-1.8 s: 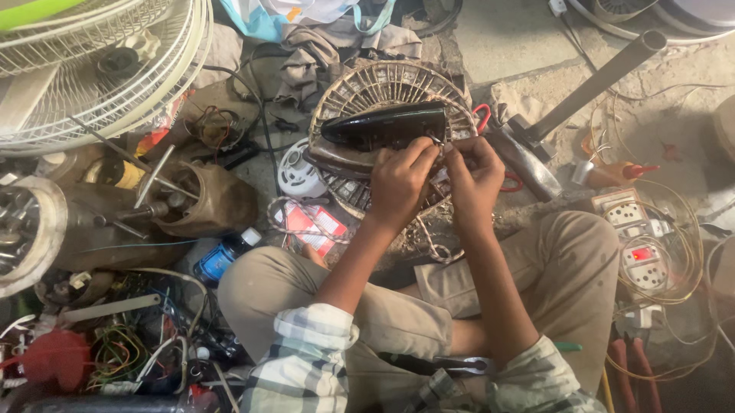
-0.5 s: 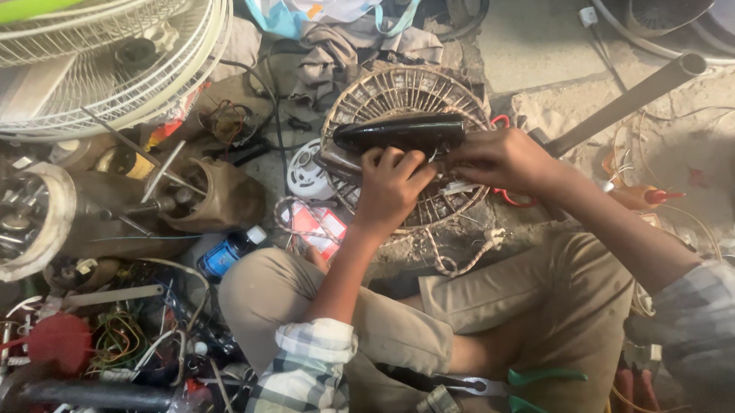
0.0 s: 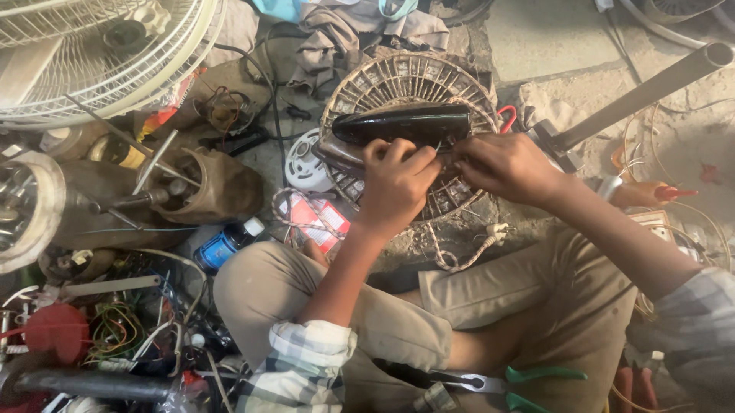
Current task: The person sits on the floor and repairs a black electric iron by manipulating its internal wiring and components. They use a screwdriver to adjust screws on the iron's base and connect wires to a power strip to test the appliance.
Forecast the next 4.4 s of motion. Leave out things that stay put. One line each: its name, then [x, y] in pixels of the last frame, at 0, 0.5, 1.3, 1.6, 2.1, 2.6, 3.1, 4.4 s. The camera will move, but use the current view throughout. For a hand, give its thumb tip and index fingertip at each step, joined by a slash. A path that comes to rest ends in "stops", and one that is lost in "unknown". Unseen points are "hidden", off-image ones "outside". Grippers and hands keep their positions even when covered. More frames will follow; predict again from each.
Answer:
black electric iron: [396, 133] [391, 133] [389, 132] [388, 132] [388, 132] [388, 132] [388, 134] [372, 146]
left hand: [429, 174]/[439, 165] [426, 174]/[438, 159] [441, 167]/[442, 158] [422, 158]/[422, 153] [426, 147]/[440, 158] [441, 138]/[444, 149] [439, 140]/[442, 146] [425, 140]/[422, 144]
right hand: [464, 169]/[459, 151] [459, 168]/[459, 156] [457, 166]/[455, 153] [468, 190]/[474, 184] [464, 157]/[459, 159] [448, 157]/[458, 157] [471, 140]/[465, 145] [441, 164]/[451, 159]

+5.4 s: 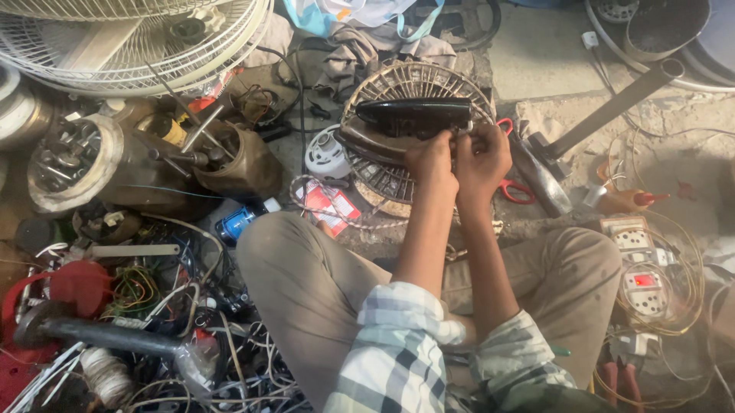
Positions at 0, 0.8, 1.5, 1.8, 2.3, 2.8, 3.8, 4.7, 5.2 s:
black electric iron: [408, 126] [407, 118] [415, 113] [411, 112] [410, 115] [409, 117] [408, 123] [425, 125] [429, 121]
left hand: [449, 132]/[449, 134] [444, 156]/[445, 137] [440, 147]/[446, 144] [435, 148]/[442, 143] [449, 148]/[450, 143] [445, 151]/[450, 138] [448, 158]/[448, 156] [464, 148]/[463, 153] [462, 153]/[461, 144]
right hand: [466, 135]/[471, 133] [467, 141]/[464, 139] [473, 146]/[459, 136] [468, 147]/[461, 135] [465, 143]/[465, 131] [464, 143]/[463, 133] [467, 150]/[462, 138] [480, 150]/[474, 138] [481, 151]/[481, 130]

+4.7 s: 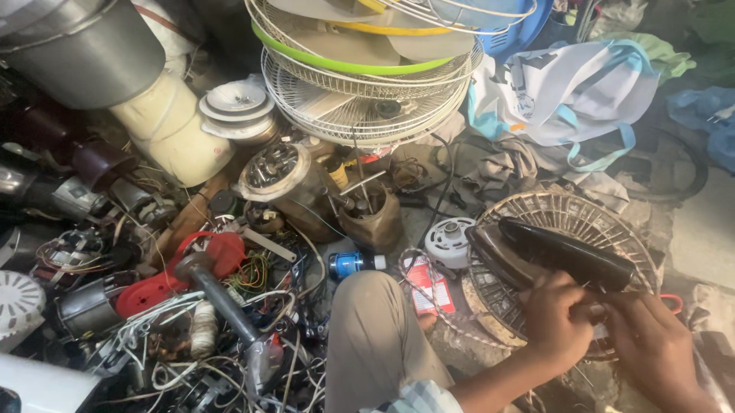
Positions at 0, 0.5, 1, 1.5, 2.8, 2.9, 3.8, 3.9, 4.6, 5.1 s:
black electric iron: [554, 259] [559, 259] [539, 243] [539, 243] [535, 241] [533, 241] [531, 240] [538, 241] stops
white ceramic terminal block: [576, 306] [576, 306] [576, 306] [576, 306] [576, 306] [576, 306] [576, 306] [576, 306] [594, 312] [612, 295]
left hand: [592, 304]/[589, 308] [587, 310]/[589, 300] [579, 265]/[574, 266] [592, 266]/[584, 270] [469, 302]/[476, 305] [467, 302]/[476, 305] [469, 302]/[477, 307] [472, 303]/[478, 307] [560, 294]/[554, 285] [589, 267]/[581, 268]
right hand: [612, 314]/[609, 298] [613, 318]/[620, 295] [597, 318]/[607, 296] [603, 278]/[609, 276] [588, 256]/[616, 239] [589, 253]/[612, 235] [585, 270]/[610, 247] [606, 289]/[626, 273] [605, 318]/[611, 298] [617, 303]/[629, 283]

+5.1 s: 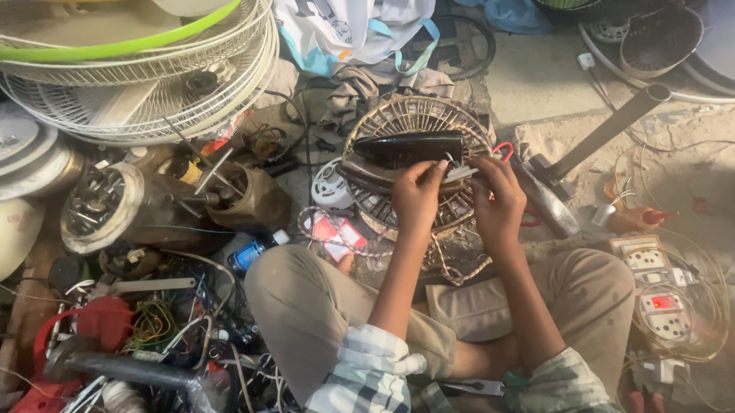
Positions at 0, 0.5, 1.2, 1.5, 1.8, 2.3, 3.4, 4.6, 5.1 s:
white ceramic terminal block: [459, 174] [461, 166] [462, 169] [461, 166] [460, 165] [450, 164] [445, 148] stops
left hand: [444, 162]/[440, 166] [438, 168]/[440, 167] [440, 171]/[439, 170] [441, 171]/[440, 161] [442, 191]/[443, 160] [432, 192]/[439, 158] [435, 168]/[431, 121] [433, 170]/[445, 145] [433, 161]/[443, 145]
right hand: [474, 181]/[474, 160] [471, 167]/[477, 146] [464, 177]/[476, 147] [464, 177]/[475, 153] [466, 176]/[477, 153] [458, 175]/[462, 154] [457, 160]/[471, 143] [459, 158]/[459, 123] [461, 158]/[458, 121]

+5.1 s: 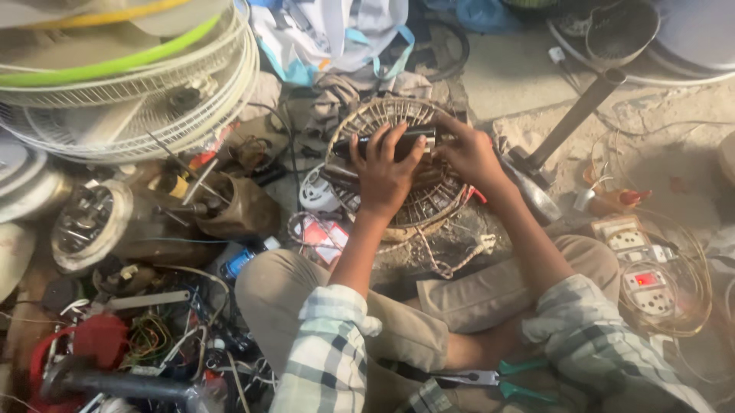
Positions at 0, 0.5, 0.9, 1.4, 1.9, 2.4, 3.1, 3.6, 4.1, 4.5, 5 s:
black electric iron: [385, 153] [403, 147] [400, 150] [390, 156] [390, 157] [389, 156] [422, 163] [390, 166] stops
white ceramic terminal block: [427, 145] [424, 146] [422, 147] [408, 147] [404, 149] [405, 151] [421, 158] [435, 164] stops
small metal screw with nut: hidden hidden hidden hidden outside outside [692, 332] [523, 272] [483, 267] [479, 271] [474, 281]
left hand: [416, 156]/[424, 140] [423, 154]/[423, 143] [404, 169]/[408, 148] [396, 172]/[392, 150] [396, 171]/[391, 152] [390, 174]/[391, 148] [425, 174]/[431, 152] [513, 279]/[513, 263] [474, 274]/[473, 265] [468, 274]/[469, 263] [459, 284]/[464, 275]
right hand: [443, 152]/[438, 117] [531, 262]/[539, 242] outside outside outside outside [688, 343]/[678, 341] [526, 274]/[518, 267] [498, 272]/[490, 267] [495, 275]/[491, 271] [486, 289]/[488, 284]

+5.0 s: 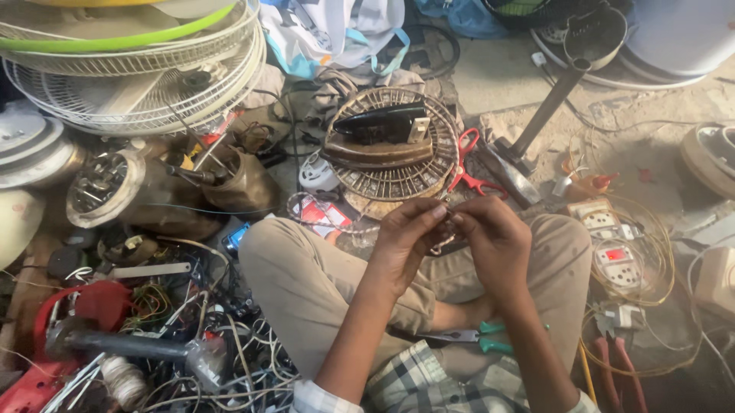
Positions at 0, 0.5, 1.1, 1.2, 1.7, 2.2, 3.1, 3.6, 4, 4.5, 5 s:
black electric iron: [379, 134] [379, 134] [379, 134] [379, 134] [379, 134] [376, 137] [369, 141] [370, 143] [368, 142] stops
white ceramic terminal block: [419, 130] [419, 130] [419, 130] [419, 130] [419, 130] [419, 130] [406, 130] [405, 131] [404, 129] [400, 125] [397, 124]
small metal screw with nut: [448, 210] [450, 214] [449, 212] [449, 211] [444, 199] [434, 149] hidden hidden hidden hidden hidden
left hand: [435, 212]/[440, 206] [439, 218]/[449, 214] [431, 219]/[445, 213] [427, 221]/[443, 211] [426, 217]/[440, 204] [417, 152]/[396, 131] [415, 140]/[395, 135] [414, 141]/[392, 135] [415, 139]/[394, 137] [407, 136]/[391, 133] [403, 136]/[398, 136]
right hand: [458, 217]/[460, 212] [454, 221]/[463, 212] [458, 220]/[461, 208] [457, 218]/[461, 206] [450, 204]/[453, 195] [437, 152]/[439, 144] [417, 137]/[417, 130] [415, 134]/[419, 125] [412, 128]/[411, 118] [409, 123]/[409, 113] [408, 123]/[407, 113]

